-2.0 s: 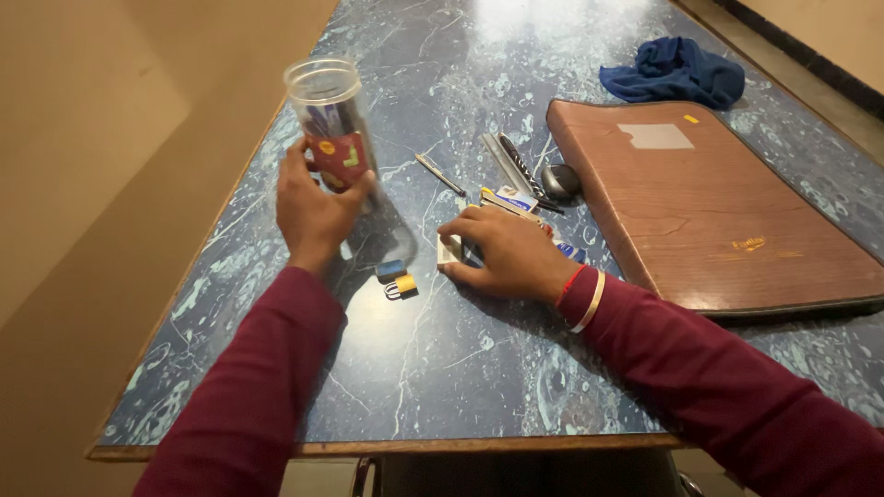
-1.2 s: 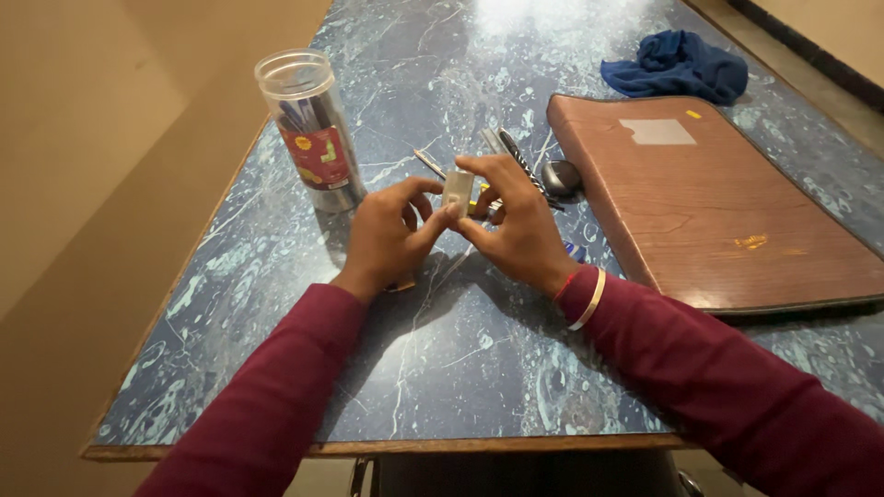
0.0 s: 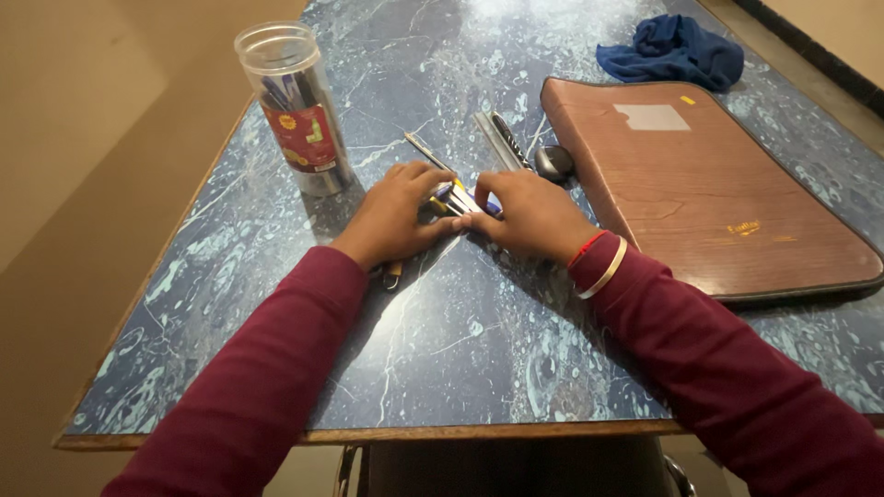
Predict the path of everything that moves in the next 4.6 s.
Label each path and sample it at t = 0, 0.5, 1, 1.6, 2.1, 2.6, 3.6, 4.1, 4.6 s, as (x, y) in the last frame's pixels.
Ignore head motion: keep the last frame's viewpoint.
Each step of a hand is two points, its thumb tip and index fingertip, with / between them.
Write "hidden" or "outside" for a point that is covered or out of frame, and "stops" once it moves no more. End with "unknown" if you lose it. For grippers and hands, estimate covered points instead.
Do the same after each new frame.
metal stapler with yellow tips: (456, 203) (458, 218) (465, 243) stops
small blue and white staple box: (433, 187) (424, 203) stops
small blue and white staple box: (492, 206) (492, 206) (476, 215) (461, 196) (448, 198) (448, 195) (462, 196) (473, 185) (468, 177)
left hand: (462, 227)/(452, 179) (453, 241)/(432, 194) (453, 258)/(435, 210) (446, 210)/(446, 188) (432, 180)/(434, 180) (438, 188)/(439, 178) (447, 208)/(452, 190) (463, 210)/(457, 181) (456, 196)/(449, 166)
right hand: (461, 224)/(485, 207) (455, 244)/(480, 215) (472, 203)/(470, 194) (474, 200)/(453, 170) (462, 227)/(444, 162) (461, 222)/(445, 159) (460, 209)/(459, 153) (459, 200)/(473, 142) (489, 167)/(496, 139)

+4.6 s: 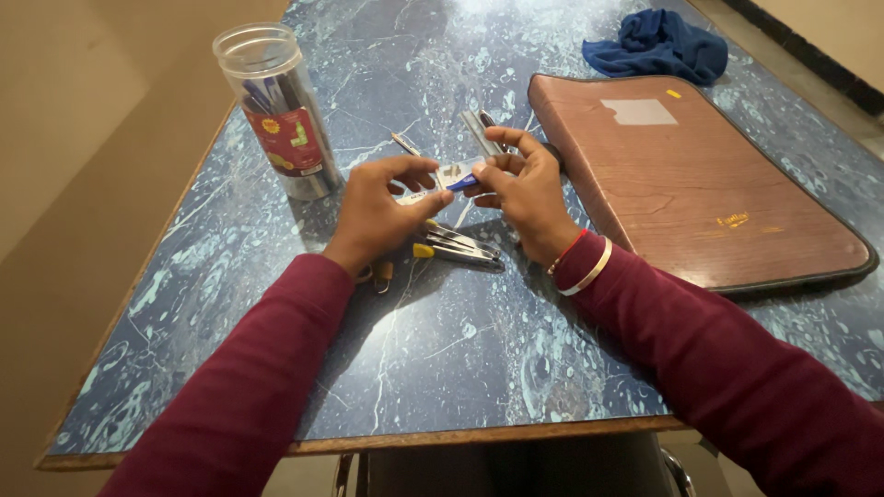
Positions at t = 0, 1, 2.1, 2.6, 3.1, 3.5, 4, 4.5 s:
metal stapler with yellow tips: (456, 246) (456, 246) (461, 246) (426, 214) (438, 188) (449, 183) (481, 171) (460, 175)
small blue and white staple box: (457, 177) (454, 174) (466, 207) hidden hidden hidden (462, 212) (462, 212)
left hand: (446, 196)/(438, 166) (437, 193)/(435, 165) (447, 242)/(439, 219) (433, 227)/(440, 200) (443, 205)/(429, 133) (443, 189)/(436, 185) (440, 211)/(403, 221) (450, 202)/(436, 190)
right hand: (479, 167)/(484, 138) (477, 174)/(479, 149) (474, 196)/(475, 175) (445, 213)/(446, 196) (448, 203)/(441, 163) (447, 199)/(443, 148) (472, 165)/(479, 127) (462, 177)/(457, 149)

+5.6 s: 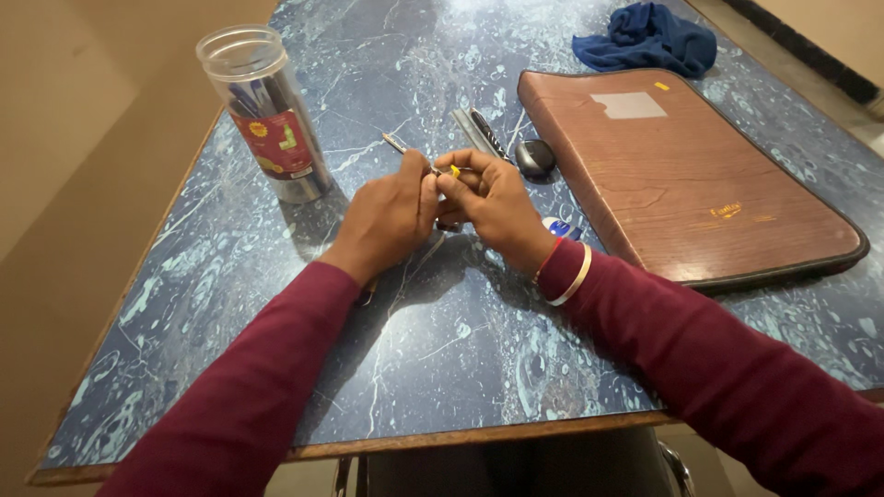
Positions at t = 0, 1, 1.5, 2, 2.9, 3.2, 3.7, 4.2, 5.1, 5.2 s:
metal stapler with yellow tips: (443, 179) (442, 177) (427, 188) (430, 184) (433, 208) (440, 203) (444, 200) (441, 195) (446, 171) (444, 172)
left hand: (435, 180)/(419, 175) (445, 208)/(403, 201) (424, 199)/(401, 183) (404, 171)/(388, 120) (397, 171)/(400, 123) (416, 194)/(399, 113) (444, 221)/(401, 109) (422, 181)/(404, 115) (416, 206)/(396, 173) (417, 208)/(397, 181)
right hand: (443, 179)/(434, 170) (505, 141)/(493, 130) (478, 178)/(463, 179) (437, 199)/(439, 204) (425, 217)/(426, 214) (438, 207)/(430, 205) (438, 205)/(433, 203) (443, 209)/(436, 199) (467, 181)/(446, 149) (465, 182)/(444, 148)

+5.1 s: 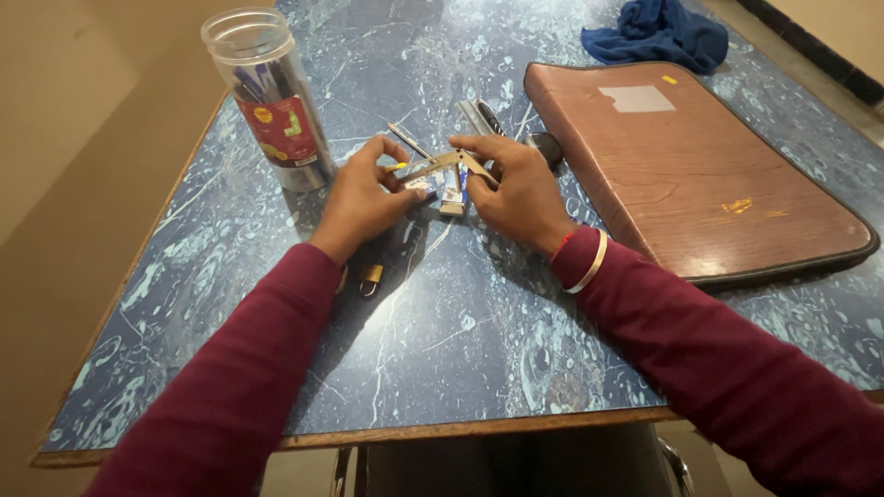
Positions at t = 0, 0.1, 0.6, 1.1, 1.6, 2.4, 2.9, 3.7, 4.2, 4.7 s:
metal stapler with yellow tips: (450, 162) (447, 163) (446, 169) (457, 162) (436, 166) (389, 224) (413, 244) (409, 252) (405, 258) (406, 259)
small blue and white staple box: (454, 195) (454, 195) (454, 195) (454, 195) (454, 195) (462, 194) (466, 194) (472, 185) (460, 179) (460, 179)
left hand: (419, 197)/(400, 163) (420, 199)/(400, 171) (430, 218)/(413, 196) (413, 183)/(414, 163) (417, 162)/(413, 155) (374, 131)/(390, 137) (404, 169)/(407, 168) (395, 191)/(393, 183) (393, 195)/(391, 182) (377, 183)/(386, 176)
right hand: (472, 172)/(452, 139) (470, 173)/(449, 138) (458, 172)/(449, 145) (469, 165)/(462, 144) (453, 179)/(448, 176) (426, 211)/(405, 207) (465, 209)/(457, 193) (476, 205)/(467, 189) (448, 215)/(443, 201) (448, 221)/(449, 216)

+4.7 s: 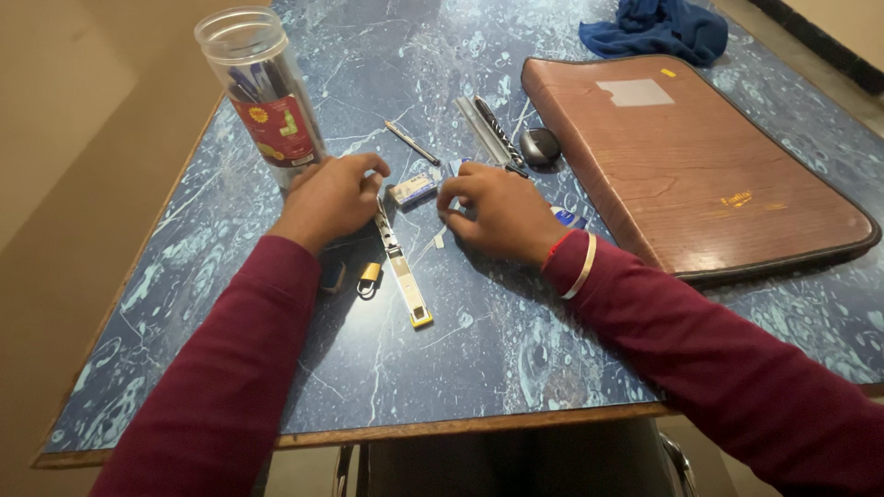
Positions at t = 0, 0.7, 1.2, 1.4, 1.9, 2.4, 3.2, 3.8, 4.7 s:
metal stapler with yellow tips: (395, 257) (409, 284) stops
left hand: (374, 180)/(383, 173) (380, 174)/(381, 164) (411, 186)/(412, 171) (432, 197)/(444, 174) stops
right hand: (444, 217)/(446, 213) (472, 199)/(451, 173) (463, 204)/(454, 182) (462, 204)/(455, 171) (469, 195)/(467, 181) (473, 198)/(475, 190) (476, 185)/(473, 176) (492, 192)/(473, 190) (484, 192)/(482, 189)

